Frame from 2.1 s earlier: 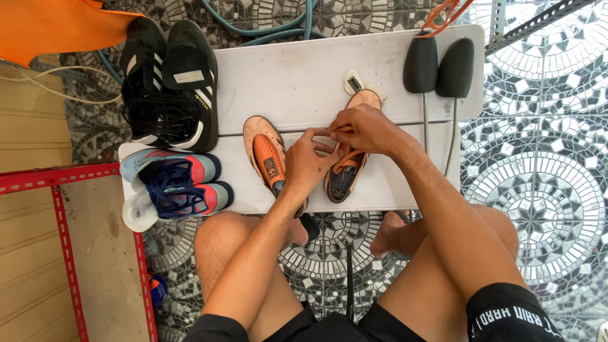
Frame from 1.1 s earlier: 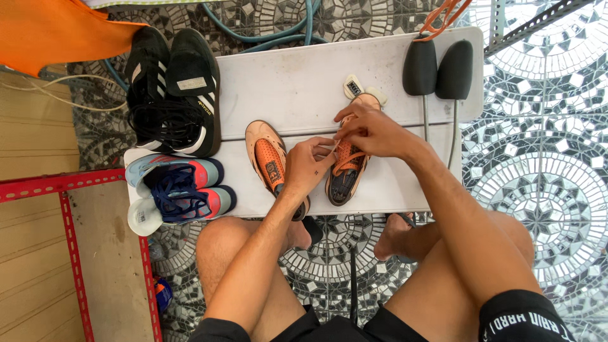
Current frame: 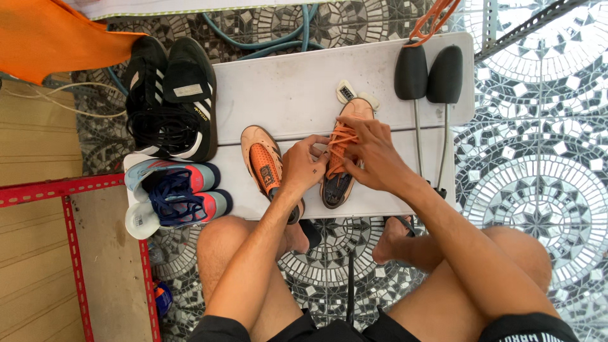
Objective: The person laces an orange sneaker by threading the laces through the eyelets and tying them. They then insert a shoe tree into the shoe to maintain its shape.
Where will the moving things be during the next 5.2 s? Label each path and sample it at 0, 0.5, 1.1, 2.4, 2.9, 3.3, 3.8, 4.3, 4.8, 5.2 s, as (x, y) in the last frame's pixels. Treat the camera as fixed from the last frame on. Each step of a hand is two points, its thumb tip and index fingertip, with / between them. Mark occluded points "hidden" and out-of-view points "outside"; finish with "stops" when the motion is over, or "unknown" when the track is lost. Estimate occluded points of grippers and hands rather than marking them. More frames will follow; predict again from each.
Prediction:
orange shoelace: (341, 143) (345, 146) (352, 148) (346, 148) (344, 151) (344, 150) (341, 148) (341, 152) stops
left hand: (326, 155)/(331, 143) (323, 156)/(326, 145) (333, 157)/(329, 150) (339, 132)/(338, 123) (339, 137)/(341, 130) (340, 133)/(336, 132) (334, 127)/(332, 129) (336, 141)/(337, 141) (332, 136)/(334, 141) (337, 141)/(336, 142)
right hand: (344, 163)/(352, 165) (383, 179)/(391, 182) (417, 201)/(419, 210) (360, 132)/(367, 129) (357, 134)/(357, 130) (358, 136)/(365, 137) (363, 131)/(361, 125) (352, 147)/(357, 147) (359, 142)/(360, 143) (358, 141)/(360, 143)

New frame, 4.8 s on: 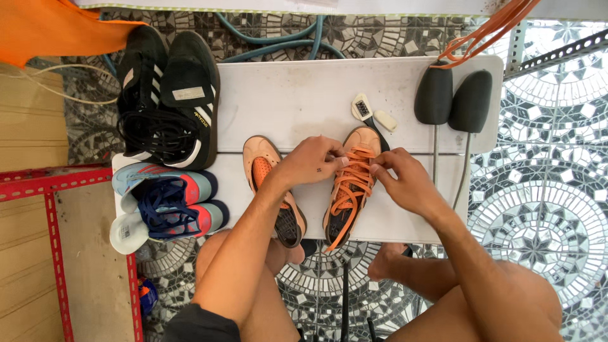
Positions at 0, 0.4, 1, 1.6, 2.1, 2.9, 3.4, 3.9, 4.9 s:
orange sneaker with laces: (351, 185) (358, 189) (361, 193) (353, 186) (352, 185) (350, 185) (352, 185) (360, 174) (355, 174)
orange shoelace: (354, 177) (357, 181) (360, 182) (355, 178) (352, 179) (352, 177) (352, 174) (364, 161) (356, 155)
left hand: (345, 161)/(346, 164) (351, 168)/(349, 167) (347, 168)/(343, 169) (349, 171)/(344, 169) (347, 173)/(343, 168) (351, 167)/(341, 170) (344, 167)/(341, 175) (331, 158)/(326, 170) (351, 174)/(346, 171)
right hand: (373, 168)/(373, 168) (374, 170)/(375, 172) (382, 163)/(384, 171) (367, 171)/(366, 168) (362, 179)/(370, 176) (358, 173)/(357, 171) (377, 171)/(374, 177) (405, 158)/(407, 167) (357, 177)/(361, 173)

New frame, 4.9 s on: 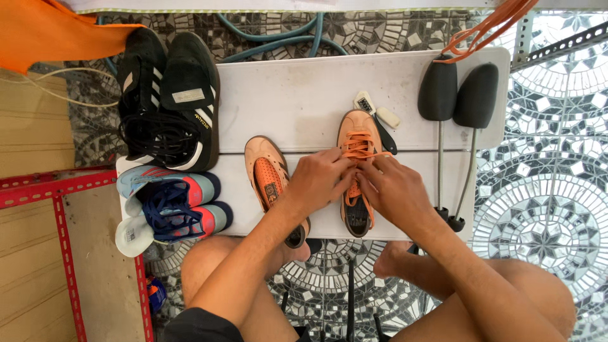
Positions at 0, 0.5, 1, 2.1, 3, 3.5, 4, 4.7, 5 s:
orange sneaker with laces: (358, 172) (356, 176) (358, 175) (352, 175) (346, 164) (347, 164) (348, 164) stops
left hand: (354, 172)/(349, 169) (353, 177)/(345, 179) (349, 166)/(353, 164) (351, 166)/(339, 180) (345, 150)/(344, 171) (326, 152)/(322, 170) (336, 159)/(329, 155) (348, 179)/(347, 174) (347, 179)/(349, 176)
right hand: (360, 175)/(364, 171) (360, 179)/(366, 181) (365, 179)/(365, 176) (359, 172)/(362, 175) (377, 161)/(391, 178) (390, 166)/(391, 176) (379, 148)/(383, 142) (367, 174)/(364, 166) (367, 174)/(361, 175)

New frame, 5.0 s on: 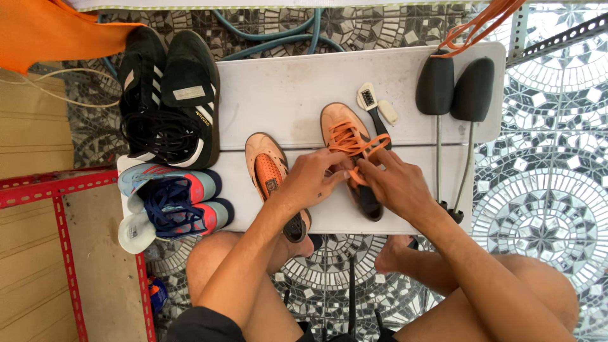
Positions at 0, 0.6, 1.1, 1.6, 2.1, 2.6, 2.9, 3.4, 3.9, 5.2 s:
orange sneaker with laces: (352, 160) (357, 163) (356, 162) (358, 164) (364, 166) (367, 165) (369, 165) (371, 165) (363, 166) (361, 165)
orange shoelace: (355, 145) (363, 147) (366, 147) (355, 162) (354, 161) (359, 162) (362, 166) (364, 167) (359, 170) (377, 162)
left hand: (347, 174)/(349, 170) (356, 161)/(360, 138) (357, 155)/(361, 136) (347, 174)/(341, 150) (345, 160)/(345, 157) (346, 155)/(342, 155) (348, 157)/(344, 153) (348, 154)/(343, 152) (347, 160)/(342, 152) (366, 198)/(365, 187)
right hand: (367, 169)/(361, 169) (373, 163)/(363, 155) (371, 169)/(366, 163) (377, 169)/(371, 167) (363, 170)/(375, 170) (373, 173)/(381, 181) (381, 183)/(395, 191) (405, 220)/(424, 232) (419, 157)/(429, 160) (388, 135)/(384, 150)

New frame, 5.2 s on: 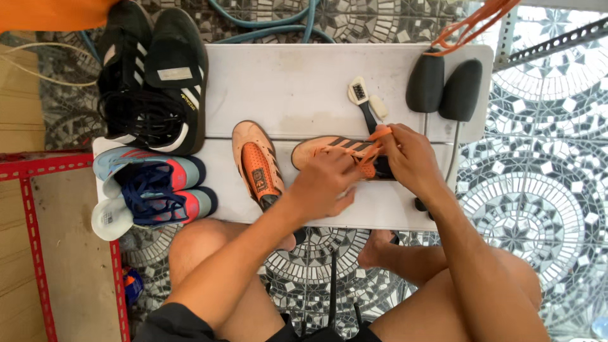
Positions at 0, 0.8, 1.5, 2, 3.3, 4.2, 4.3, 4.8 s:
orange sneaker with laces: (351, 157) (343, 165) (337, 169) (342, 185) (341, 170) (344, 170) (339, 167) (339, 162)
orange shoelace: (368, 154) (357, 161) (342, 154) (331, 160) (335, 144) (331, 141) (329, 138) (325, 134)
left hand: (354, 190)/(354, 179) (337, 183)/(335, 188) (349, 185)/(329, 171) (302, 170)/(285, 178) (324, 180)/(314, 177) (339, 173)/(335, 170) (344, 174)/(340, 169) (340, 169)/(340, 157)
right hand: (380, 127)/(375, 143) (419, 113)/(410, 141) (369, 171)/(370, 151) (390, 169)/(391, 187) (359, 177)/(366, 171) (356, 173)/(366, 175) (353, 174)/(362, 168) (351, 169)/(352, 160)

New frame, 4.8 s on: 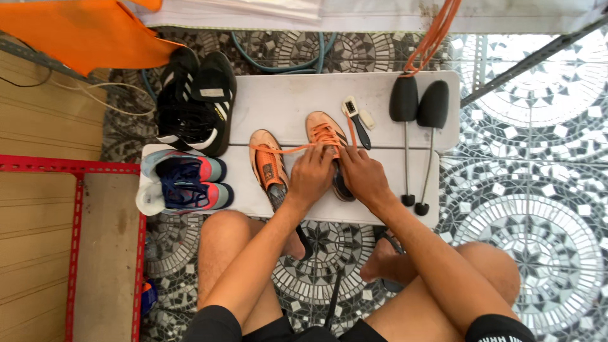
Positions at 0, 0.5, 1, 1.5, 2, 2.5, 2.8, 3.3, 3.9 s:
orange sneaker with laces: (332, 154) (327, 160) (321, 161) (319, 168) (308, 173) (313, 169) (314, 164) (319, 162) (320, 163)
black shoe tree with metal rod: (404, 115) (406, 113) (384, 166) (344, 215) (337, 217) (336, 219) (327, 224) (330, 212) (328, 205)
left hand: (332, 159)/(332, 149) (327, 162)/(324, 158) (329, 165)/(326, 159) (320, 165)/(318, 156) (314, 182)/(310, 210) (315, 183)/(313, 211) (304, 175)/(308, 197) (313, 173)/(315, 168) (317, 177)/(315, 158)
right hand: (342, 161)/(343, 154) (394, 170)/(413, 166) (406, 233)/(419, 234) (370, 285)/(374, 271) (364, 291)/(367, 272) (361, 292)/(366, 271) (355, 298)/(358, 272) (349, 282)/(357, 261) (343, 265)/(351, 246)

